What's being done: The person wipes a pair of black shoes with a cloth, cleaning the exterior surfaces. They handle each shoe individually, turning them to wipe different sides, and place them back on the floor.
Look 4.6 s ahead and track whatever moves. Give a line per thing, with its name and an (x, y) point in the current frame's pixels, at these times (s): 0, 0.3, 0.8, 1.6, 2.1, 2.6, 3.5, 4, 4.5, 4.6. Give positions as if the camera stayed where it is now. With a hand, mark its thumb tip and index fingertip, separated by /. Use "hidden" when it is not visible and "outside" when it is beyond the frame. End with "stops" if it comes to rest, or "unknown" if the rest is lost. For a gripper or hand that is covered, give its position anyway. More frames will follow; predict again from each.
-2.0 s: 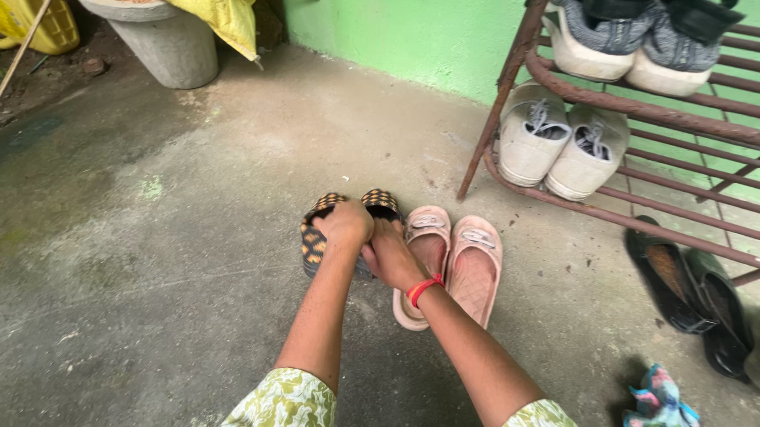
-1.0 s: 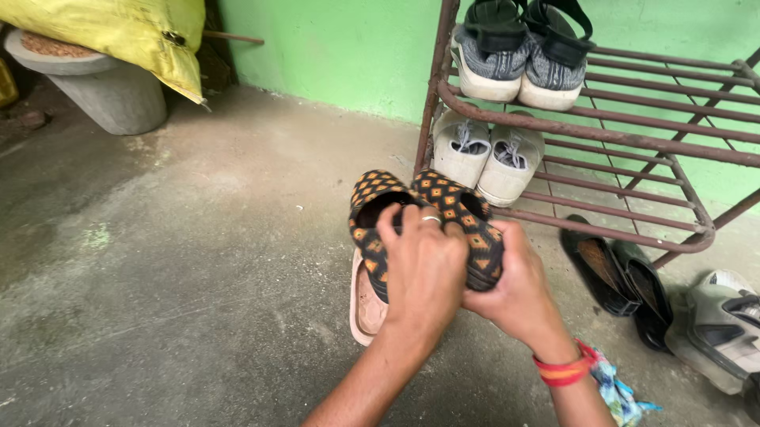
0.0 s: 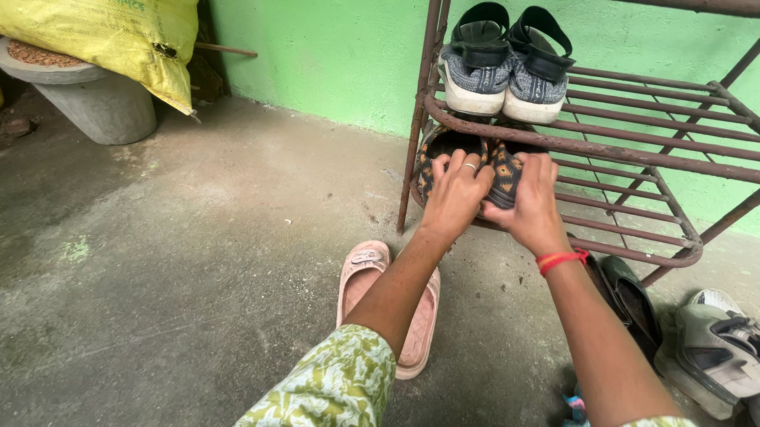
left hand: (480, 185)/(487, 174) (474, 201)/(428, 138) (472, 173)/(417, 147) (476, 155)/(427, 128) (454, 196)/(420, 157) (450, 199)/(422, 164) (555, 325)/(551, 290) (600, 371)/(608, 340) (598, 355)/(609, 315) (597, 351)/(608, 309)
right hand: (486, 206)/(517, 157) (480, 194)/(519, 138) (478, 177)/(519, 165) (479, 166)/(525, 164) (465, 203)/(516, 181) (470, 212)/(517, 187) (561, 314)/(555, 290) (608, 348)/(612, 325) (602, 326)/(620, 303) (600, 325)/(623, 307)

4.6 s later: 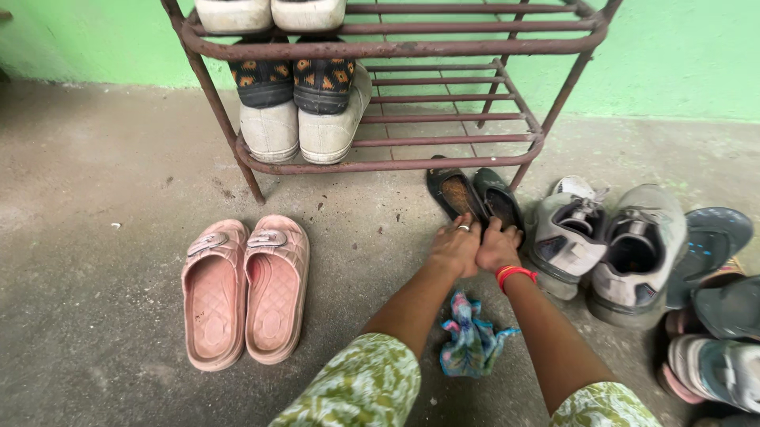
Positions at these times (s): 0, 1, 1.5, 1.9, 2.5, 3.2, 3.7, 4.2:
black flat shoe with brown insole: (454, 196) (392, 238) (372, 283) (356, 294) (359, 285) (366, 285) stops
black flat shoe with dark insole: (499, 204) (438, 267) (410, 311) (403, 319) (403, 319) (414, 316) (412, 323) (417, 323)
blue and pink cloth: (471, 338) (471, 338) (471, 338) (471, 338) (469, 280) (406, 306) (428, 308) (418, 309)
left hand: (469, 267)/(475, 225) (391, 319)/(390, 287) (382, 366)/(385, 341) (361, 378)/(368, 346) (404, 368)/(394, 344) (390, 343)/(383, 319) (388, 340)/(382, 319) (387, 332)/(385, 313)
right hand: (477, 240)/(495, 218) (385, 305)/(399, 262) (371, 361)/(380, 317) (428, 357)/(442, 330) (474, 272)/(488, 260) (407, 301)/(410, 280) (429, 306)/(429, 293) (405, 340)/(410, 318)

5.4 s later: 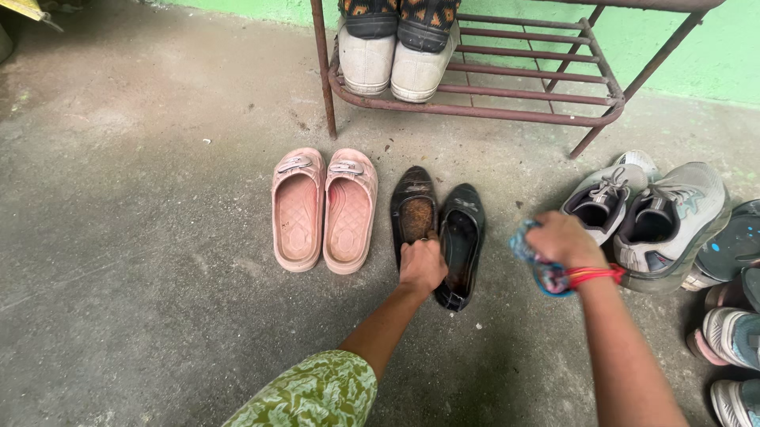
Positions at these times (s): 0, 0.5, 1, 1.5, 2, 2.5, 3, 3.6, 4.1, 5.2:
black flat shoe with brown insole: (414, 217) (412, 223) (404, 219) (400, 219) (399, 220) (400, 221) (400, 219) (400, 222) (408, 227) (401, 226)
blue and pink cloth: (538, 255) (452, 231) (460, 245) (469, 262) (450, 254) (453, 228) (444, 241) (485, 216) (456, 257) (481, 248)
left hand: (438, 256)/(433, 245) (433, 259)/(424, 227) (431, 256)/(423, 227) (431, 253)/(420, 226) (429, 255)/(418, 225) (431, 258)/(420, 226) (430, 258)/(419, 228) (429, 255)/(417, 227) (439, 251)/(426, 229) (452, 271)/(440, 261)
right hand: (535, 235)/(533, 220) (443, 270)/(444, 243) (440, 236)/(451, 221) (466, 241)/(461, 250) (449, 265)/(437, 255) (442, 252)/(444, 219) (424, 232)/(452, 227) (487, 220)/(517, 206) (453, 263)/(448, 257) (486, 237)/(495, 230)

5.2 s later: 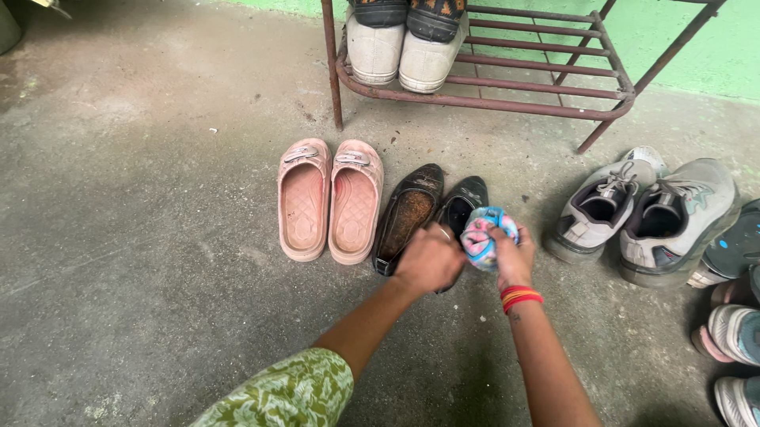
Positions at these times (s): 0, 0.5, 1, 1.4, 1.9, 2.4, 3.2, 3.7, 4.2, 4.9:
black flat shoe with dark insole: (455, 225) (449, 222) (453, 216) (454, 219) (459, 217) (460, 228) (471, 227) (477, 232) (459, 226) (458, 222)
blue and pink cloth: (487, 236) (474, 234) (449, 228) (449, 255) (452, 230) (472, 219) (526, 255) (545, 184) (489, 160) (488, 158)
left hand: (457, 259)/(446, 250) (446, 260)/(440, 249) (434, 239)/(432, 251) (437, 239)/(434, 254) (438, 240)/(437, 251) (441, 241)/(444, 254) (467, 277)/(468, 267) (523, 172)/(531, 183) (476, 160)/(486, 162) (471, 162)/(481, 160)
right hand: (492, 226)/(501, 219) (483, 230)/(494, 222) (447, 231)/(460, 219) (445, 261)/(457, 257) (451, 232)/(463, 228) (471, 217)/(487, 212) (540, 244)/(535, 250) (540, 191)/(554, 171) (489, 158)/(502, 144) (481, 166)/(488, 141)

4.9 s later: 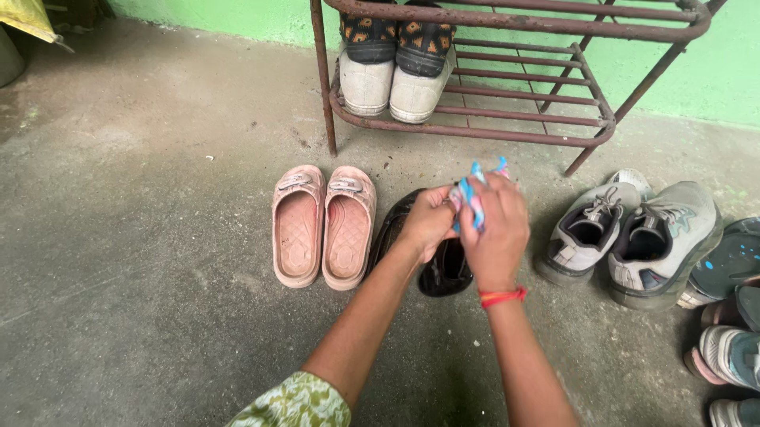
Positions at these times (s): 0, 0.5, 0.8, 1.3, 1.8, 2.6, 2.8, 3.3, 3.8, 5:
black flat shoe with dark insole: (448, 255) (467, 233) (463, 255) (445, 264) (443, 275) (448, 270) (453, 265) (455, 265) (448, 277) (518, 252)
blue and pink cloth: (473, 197) (470, 265) (499, 256) (489, 259) (456, 243) (449, 264) (452, 271) (448, 266) (459, 234) (659, 235)
left hand: (459, 197)/(469, 195) (465, 193)/(470, 193) (480, 231)/(477, 233) (434, 261)/(442, 267) (441, 272)/(446, 277) (438, 275)/(441, 277) (440, 279)/(445, 281) (438, 279)/(442, 280) (441, 278)/(440, 280) (521, 269)/(518, 233)
right hand: (466, 204)/(472, 181) (444, 265)/(493, 242) (484, 248)/(503, 250) (492, 252)/(487, 258) (447, 234)/(459, 223) (449, 262)/(459, 254) (450, 271)/(461, 261) (450, 267)/(465, 258) (461, 230)/(476, 222) (690, 207)/(672, 205)

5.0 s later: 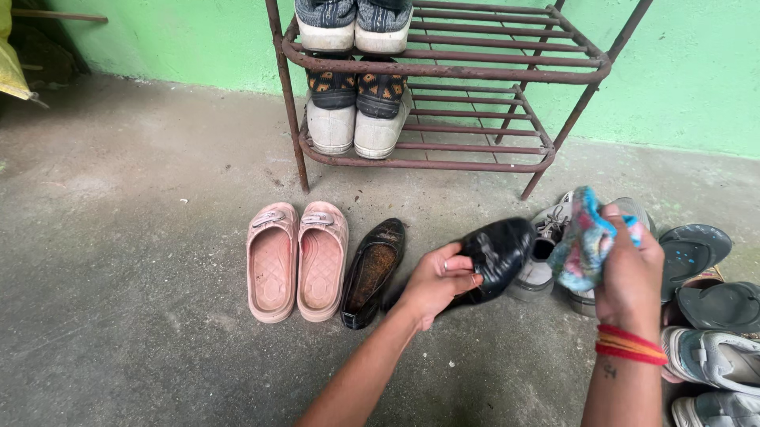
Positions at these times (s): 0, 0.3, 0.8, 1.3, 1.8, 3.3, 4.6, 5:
black flat shoe with dark insole: (475, 267) (421, 312) (408, 315) (405, 319) (402, 321) (466, 282) (399, 319) (418, 338)
blue and pink cloth: (589, 241) (498, 278) (435, 290) (433, 278) (428, 286) (535, 285) (449, 296) (431, 309)
left hand: (478, 282)/(474, 250) (455, 305)/(443, 295) (429, 348)/(434, 315) (427, 347)/(431, 313) (427, 348)/(427, 315) (466, 250)/(474, 262) (401, 310)/(404, 322) (429, 372)/(415, 368)
right hand: (609, 214)/(595, 214) (505, 253)/(498, 260) (431, 294)/(438, 279) (435, 284)/(439, 258) (431, 287)/(436, 262) (562, 265)/(557, 257) (455, 285)/(461, 278) (440, 304)/(450, 292)

